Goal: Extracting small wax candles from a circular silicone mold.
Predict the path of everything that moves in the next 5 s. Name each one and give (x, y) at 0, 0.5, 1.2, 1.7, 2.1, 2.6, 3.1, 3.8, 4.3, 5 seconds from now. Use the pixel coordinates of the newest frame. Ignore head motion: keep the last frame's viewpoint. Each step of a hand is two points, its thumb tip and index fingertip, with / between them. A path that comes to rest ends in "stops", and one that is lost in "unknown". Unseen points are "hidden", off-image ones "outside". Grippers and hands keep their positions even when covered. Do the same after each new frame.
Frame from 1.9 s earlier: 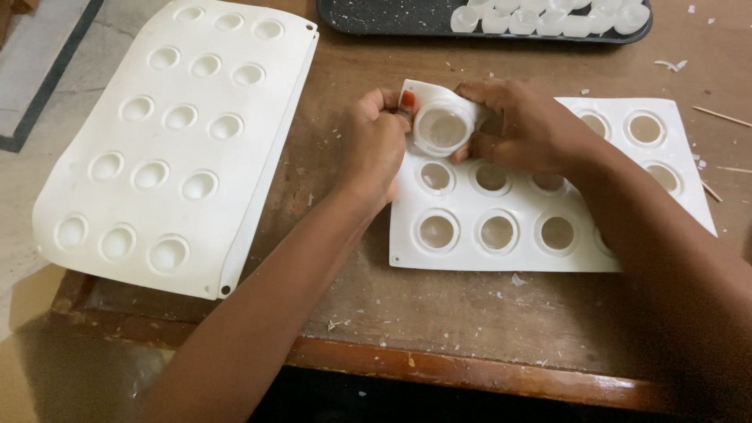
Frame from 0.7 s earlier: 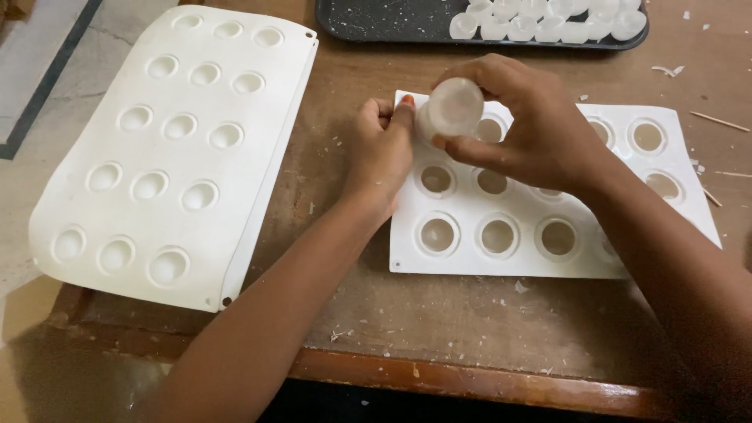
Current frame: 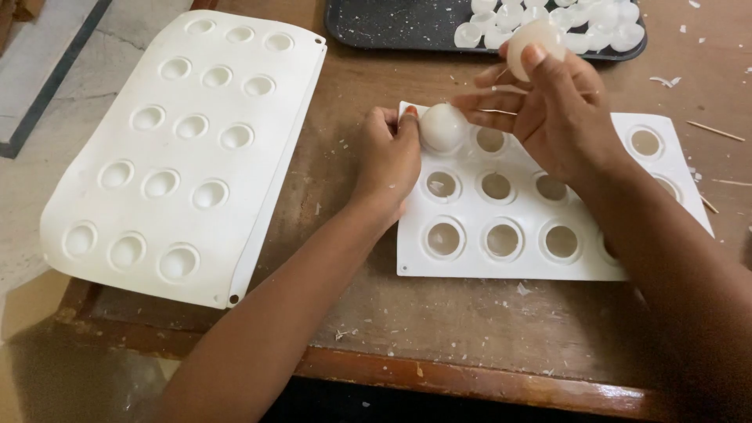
rounded translucent wax candle: (536, 49) (550, 44) (492, 84) (490, 88) (488, 105) (477, 93) (481, 102) (486, 94) (474, 72) outside
left hand: (412, 107)/(413, 123) (413, 98)/(399, 101) (518, 117)/(484, 47) (503, 126)/(466, 43) (505, 139)/(474, 54) (503, 127)/(467, 68) (510, 132)/(473, 71) (513, 133)/(492, 63) (443, 64)/(483, 77) (396, 78)/(416, 67)
right hand: (527, 67)/(498, 70) (598, 16)/(502, 75) (545, 47)/(447, 106) (495, 124)/(481, 63) (497, 111)/(488, 76) (509, 82)/(483, 65) (509, 83)/(516, 89) (510, 82)/(491, 89) (482, 121)/(486, 47) outside

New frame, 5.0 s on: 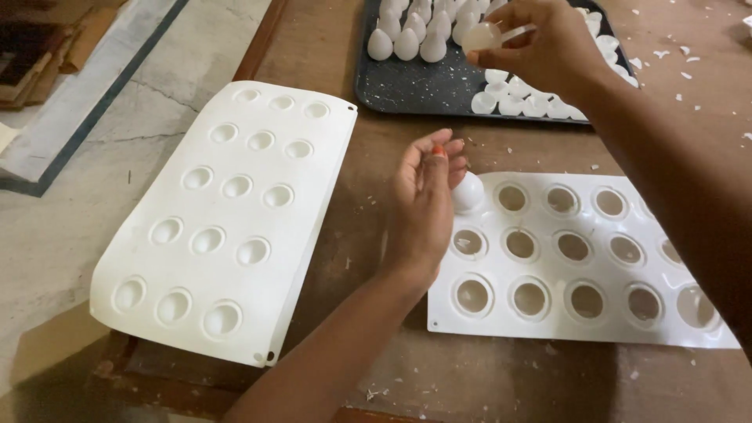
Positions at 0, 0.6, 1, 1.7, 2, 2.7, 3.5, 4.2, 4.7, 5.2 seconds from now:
rounded translucent wax candle: (482, 41) (391, 68) (388, 62) stops
left hand: (437, 147)/(452, 136) (446, 152)/(453, 136) (439, 158)/(439, 140) (465, 172)/(450, 193) (499, 198)/(475, 189) (463, 188)/(476, 167) (486, 206)/(464, 147) (490, 217)/(460, 158) (478, 218)/(467, 173) (477, 206)/(468, 188)
right hand: (474, 57)/(492, 20) (390, 81)/(399, 52) (422, 78)/(426, 72) (545, 247)/(536, 214) (523, 254)/(522, 209) (518, 265)/(496, 235) (522, 262)/(503, 238) (486, 212)/(475, 201) (487, 210)/(484, 201) (732, 211)/(725, 201)

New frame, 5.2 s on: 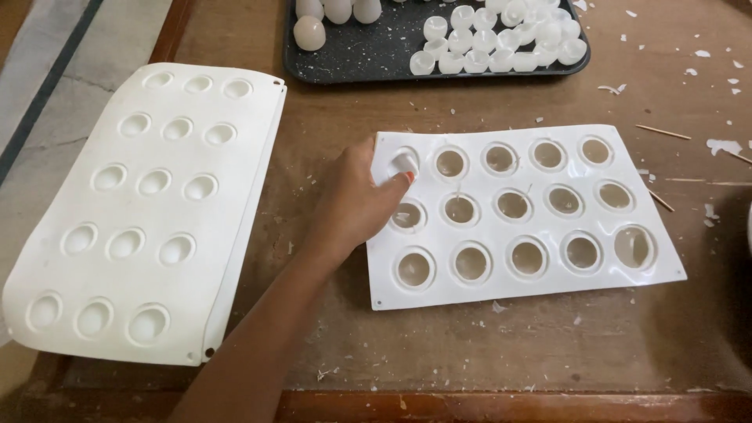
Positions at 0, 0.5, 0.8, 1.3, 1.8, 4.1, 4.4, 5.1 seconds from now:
left hand: (409, 180)/(401, 162) (400, 160)/(402, 162) (408, 149)/(402, 155) (400, 141)/(404, 147) (400, 139)/(405, 150) (399, 140)/(399, 162) (434, 150)/(407, 115) (425, 136)/(416, 136)
right hand: (671, 152)/(664, 144) (641, 171)/(632, 161) (431, 185)/(437, 127) (419, 152)/(422, 143) (439, 147)/(426, 127) unknown

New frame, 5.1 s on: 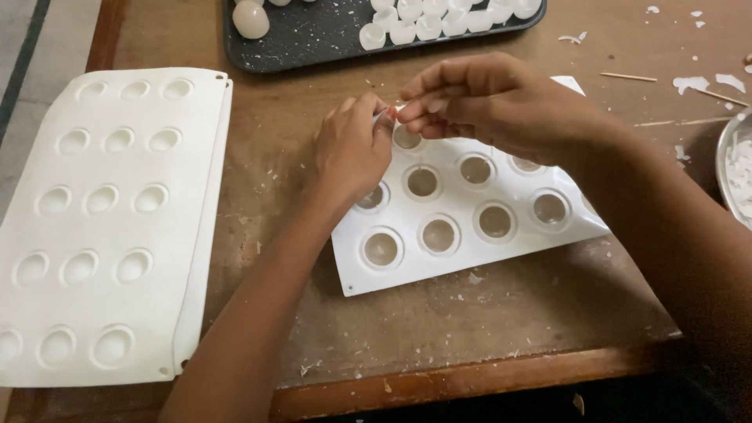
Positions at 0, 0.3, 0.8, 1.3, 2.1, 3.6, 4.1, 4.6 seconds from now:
white silicone mold with round openings: (475, 170) (476, 168) (476, 168) (476, 168) (476, 168) (476, 168) (476, 168) (495, 168)
left hand: (388, 114)/(380, 115) (401, 100)/(396, 93) (440, 113)/(463, 118) (435, 104)/(432, 95) (431, 109)/(432, 77) (421, 95)/(404, 67) (420, 102)/(406, 78) (411, 115)/(398, 103)
right hand: (434, 110)/(406, 100) (468, 90)/(444, 90) (501, 108)/(478, 77) (482, 127)/(444, 68) (461, 92)/(427, 106) unknown

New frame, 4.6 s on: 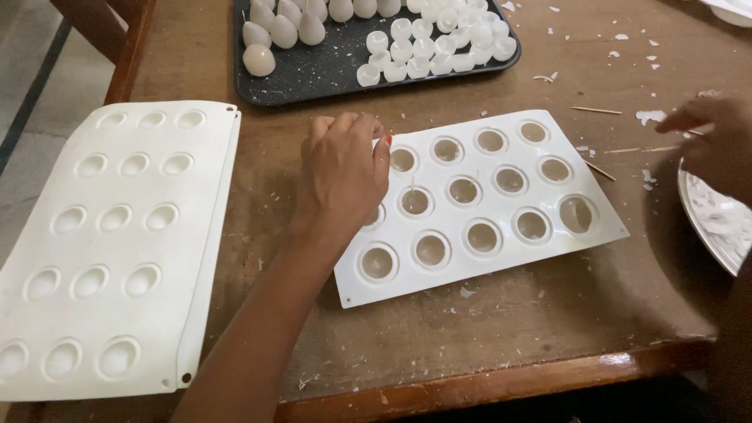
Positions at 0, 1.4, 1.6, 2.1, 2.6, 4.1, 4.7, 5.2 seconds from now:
white silicone mold with round openings: (463, 190) (459, 199) (459, 202) (456, 202) (457, 200) (456, 204) stops
rounded translucent wax candle: (402, 159) (402, 160) (403, 163) (400, 162) (401, 164) (397, 173) stops
left hand: (385, 144)/(374, 133) (405, 154)/(382, 153) (396, 150)/(384, 150) (387, 138)/(387, 154) (383, 131)/(382, 166) (378, 144)/(390, 159) (375, 158)/(391, 154) (376, 160)/(390, 163)
right hand: (650, 145)/(649, 131) (406, 190)/(416, 169) (410, 195)/(423, 169) (414, 194)/(406, 163) (416, 197)/(398, 148) (425, 202)/(396, 158) (431, 202)/(398, 169) (422, 208)/(396, 172)

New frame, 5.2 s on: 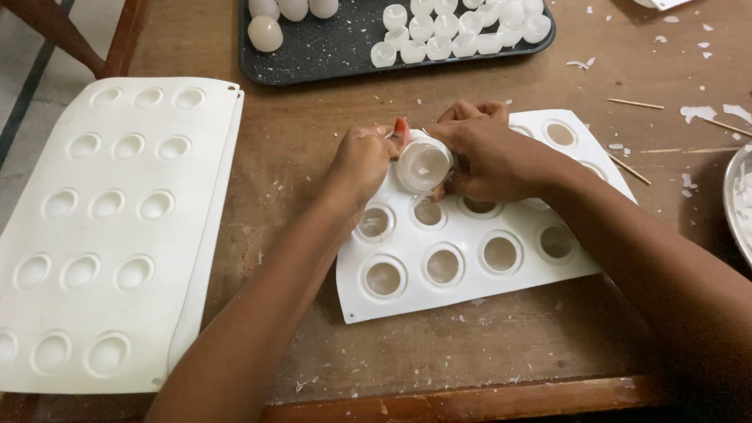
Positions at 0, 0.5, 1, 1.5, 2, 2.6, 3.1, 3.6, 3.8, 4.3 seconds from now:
rounded translucent wax candle: (424, 166) (425, 165) (426, 162) (426, 161) (427, 165) (430, 162) (432, 145) (435, 134) (435, 134) (451, 112)
left hand: (396, 147)/(412, 151) (399, 144)/(413, 145) (399, 143)/(413, 143) (396, 142)/(415, 132) (401, 145)/(416, 135) (402, 148)/(418, 144) (406, 124)/(420, 144) (405, 125)/(416, 153) (404, 126)/(416, 154) (407, 128)/(405, 166)
right hand: (444, 201)/(418, 162) (439, 200)/(416, 164) (437, 198)/(414, 163) (434, 198)/(418, 163) (430, 202)/(425, 173) (424, 200)/(425, 160) (415, 179)/(418, 118) (416, 152)/(436, 116) (416, 147)/(436, 111) (433, 120)/(448, 93)

